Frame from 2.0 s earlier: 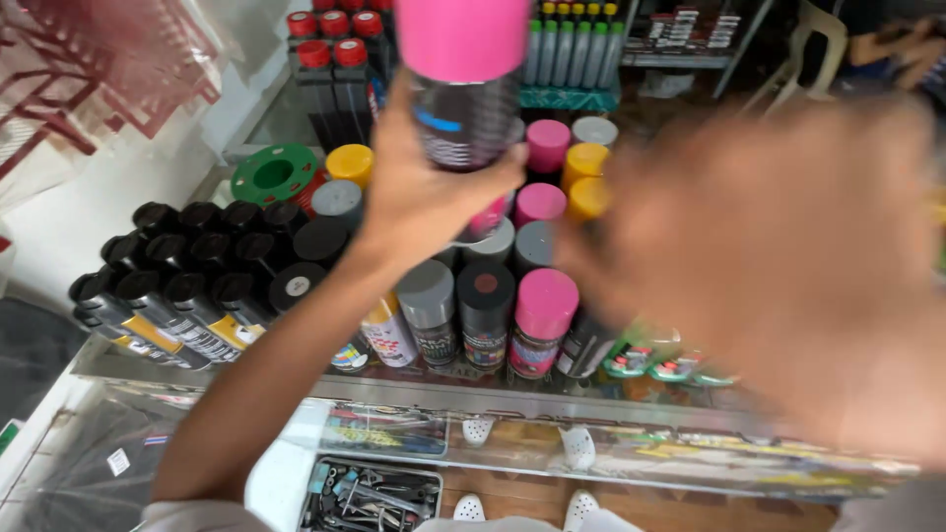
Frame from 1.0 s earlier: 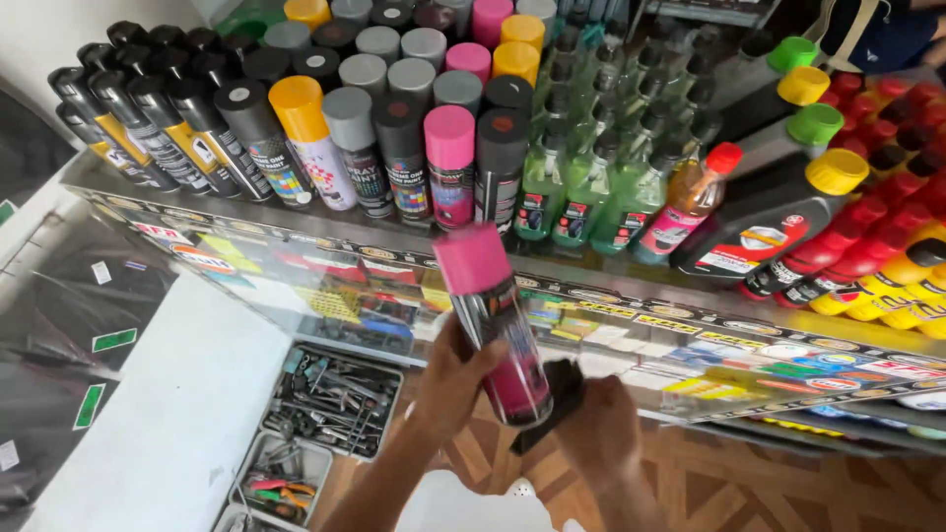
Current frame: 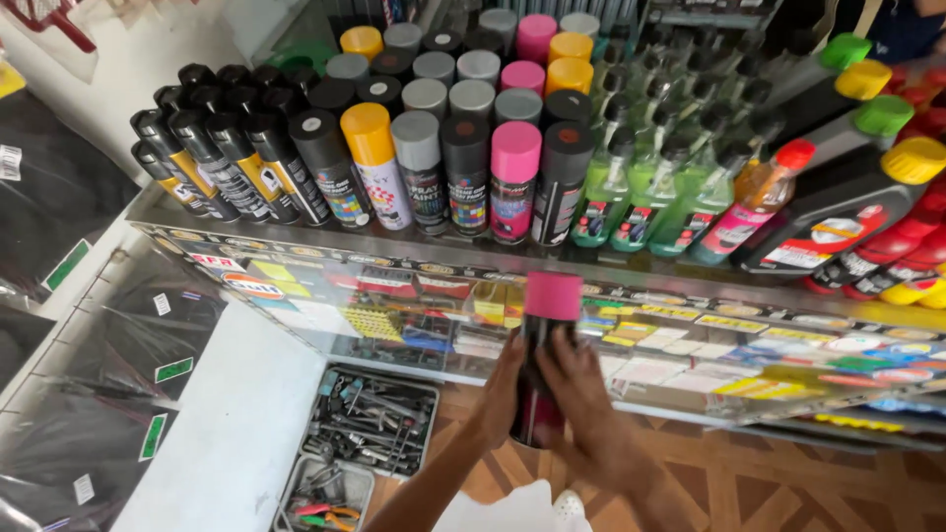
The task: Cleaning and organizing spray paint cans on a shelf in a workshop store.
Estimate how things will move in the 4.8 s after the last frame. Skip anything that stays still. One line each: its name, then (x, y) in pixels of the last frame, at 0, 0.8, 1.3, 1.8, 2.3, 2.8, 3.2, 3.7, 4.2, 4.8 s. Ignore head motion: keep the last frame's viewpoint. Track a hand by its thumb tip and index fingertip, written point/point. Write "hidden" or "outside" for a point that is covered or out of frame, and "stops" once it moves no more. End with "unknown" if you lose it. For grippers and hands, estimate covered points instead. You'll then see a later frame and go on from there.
pink-capped spray paint can: (544, 359) (487, 341) (511, 335) (502, 322) (498, 332) (515, 333) (498, 325) (509, 323) (510, 323) (513, 311)
black wiping cloth: (553, 349) (574, 353) (585, 355) (526, 346) hidden hidden hidden hidden (524, 329) hidden
left hand: (518, 346)/(543, 326) (502, 369)/(486, 316) (495, 325)/(508, 301) (487, 319)/(498, 297) (506, 340)/(503, 304) (508, 348)/(509, 308) (478, 331)/(494, 299) (498, 326)/(503, 305) (511, 327)/(516, 308) (515, 323)/(519, 292)

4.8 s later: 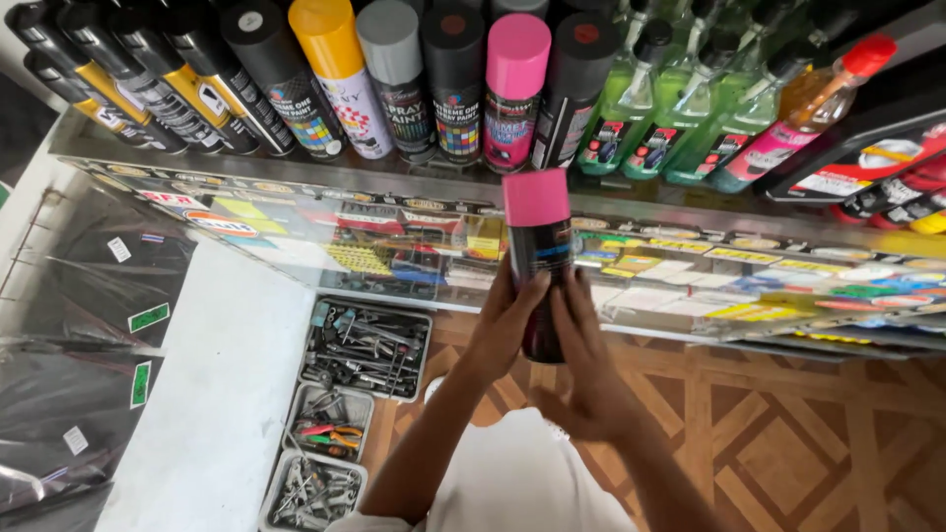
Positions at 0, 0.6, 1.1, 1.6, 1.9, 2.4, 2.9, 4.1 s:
pink-capped spray paint can: (541, 266) (547, 258) (532, 264) (555, 284) (575, 289) (569, 293) (522, 275) (600, 325)
black wiping cloth: hidden hidden hidden (580, 282) (581, 294) (583, 316) (585, 337) (658, 245)
left hand: (543, 280)/(545, 241) (546, 277)/(543, 238) (551, 274)/(535, 242) (576, 296)/(551, 253) (588, 300)/(581, 263) (570, 300)/(570, 268) (560, 287)/(533, 260) (636, 368)/(608, 313)
right hand: (533, 385)/(553, 293) (539, 380)/(567, 299) (524, 374)/(557, 283) (545, 366)/(579, 274) (565, 325)/(617, 229) (573, 330)/(610, 229) (581, 382)/(596, 300) (613, 333)/(645, 242)

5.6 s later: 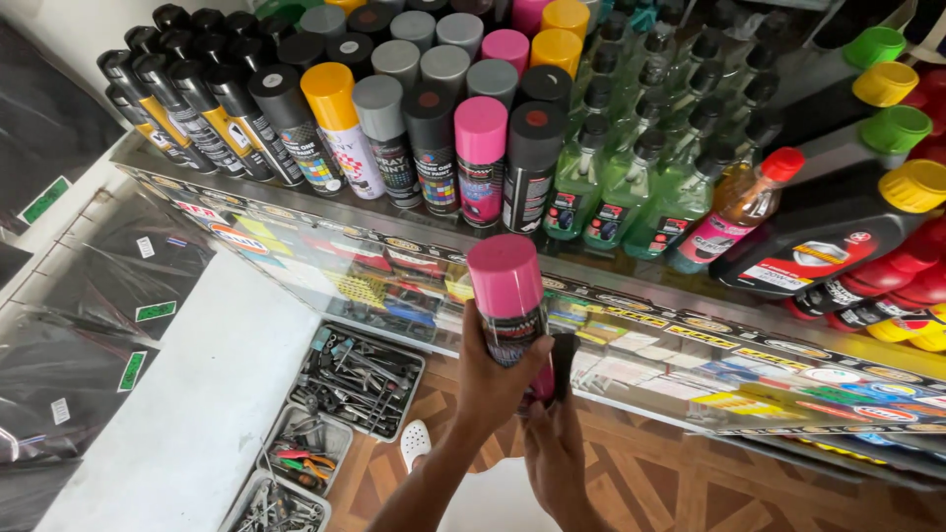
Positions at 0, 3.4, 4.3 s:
pink-capped spray paint can: (513, 318) outside (508, 12)
black wiping cloth: (560, 369) outside outside
left hand: (546, 345)/(509, 297) outside outside
right hand: (532, 408)/(543, 357) outside (521, 22)/outside

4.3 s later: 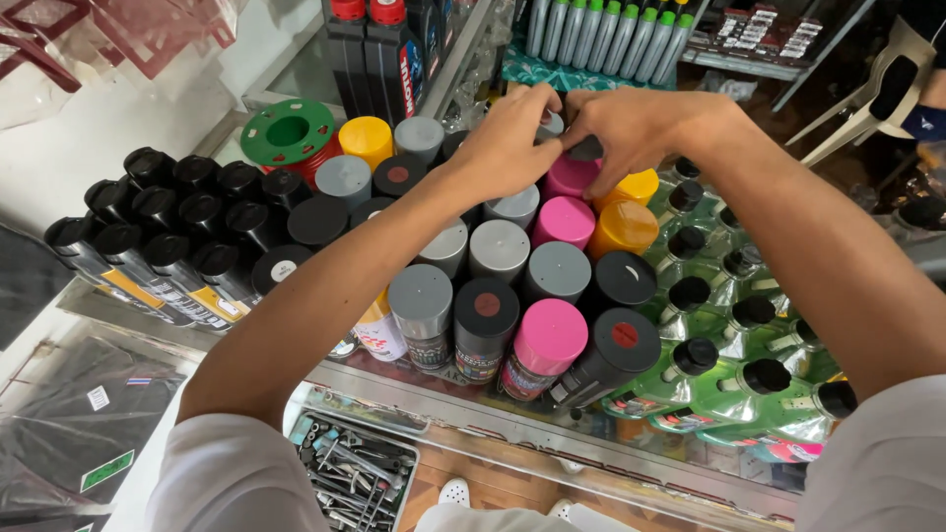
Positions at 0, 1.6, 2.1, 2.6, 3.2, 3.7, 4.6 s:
pink-capped spray paint can: hidden (580, 129) (606, 56) (573, 234) outside outside outside
black wiping cloth: (585, 146) (597, 96) hidden hidden outside outside outside
left hand: (550, 145)/(551, 114) (513, 89)/(453, 116) (625, 95)/outside (618, 318)/(562, 183) outside/(627, 499) outside outside
right hand: (594, 196)/(564, 159) (608, 142)/(594, 117) unknown

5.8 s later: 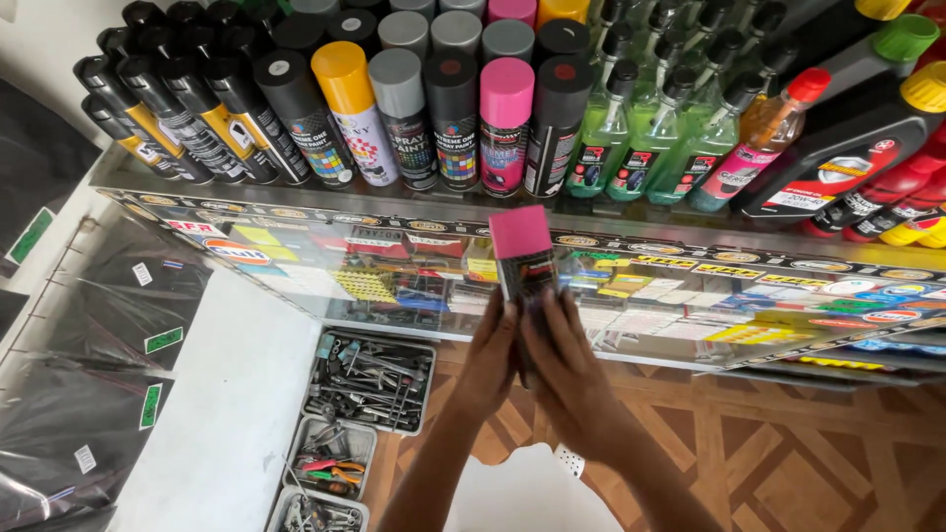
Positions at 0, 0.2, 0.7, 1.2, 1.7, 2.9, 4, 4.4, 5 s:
pink-capped spray paint can: (531, 293) (532, 304) (534, 312) (522, 303) (541, 303) (513, 301) (545, 319) (560, 325) (551, 327)
black wiping cloth: (535, 332) (552, 377) (545, 390) (537, 386) (549, 326) (525, 369) (558, 319) (582, 332) (570, 336)
left hand: (515, 311)/(527, 279) (525, 314)/(529, 276) (532, 321)/(536, 290) (510, 307)/(513, 286) (520, 314)/(538, 290) (524, 320)/(520, 286) (534, 329)/(542, 299) (555, 337)/(564, 310) (551, 341)/(549, 307)
right hand: (534, 373)/(523, 319) (548, 401)/(550, 336) (540, 417)/(546, 350) (530, 424)/(533, 348) (532, 389)/(544, 311) (519, 417)/(530, 333) (539, 389)/(557, 294) (557, 380)/(579, 296) (557, 401)/(573, 310)

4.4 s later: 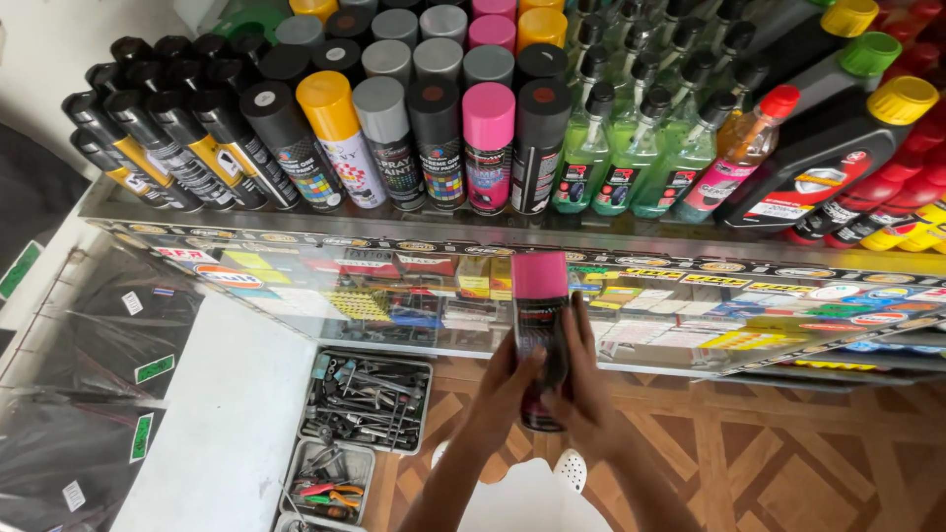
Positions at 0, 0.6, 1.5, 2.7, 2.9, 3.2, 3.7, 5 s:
pink-capped spray paint can: (542, 340) (534, 342) (474, 323) (493, 323) (539, 350) (572, 384) (544, 344) (580, 284)
black wiping cloth: (563, 347) (554, 350) (539, 365) (569, 387) (609, 329) (572, 315) (589, 297) (632, 355)
left hand: (538, 352)/(547, 324) (535, 356)/(533, 322) (493, 334)/(487, 318) (523, 351)/(498, 314) (555, 386)/(538, 325) (582, 422)/(571, 365) (558, 388)/(540, 338) (612, 292)/(581, 265)
right hand: (541, 396)/(559, 312) (543, 417)/(554, 325) (536, 398)/(529, 340) (587, 378)/(569, 361) (630, 350)/(632, 324) (603, 377)/(568, 268) (534, 393)/(551, 324) (587, 387)/(628, 316)

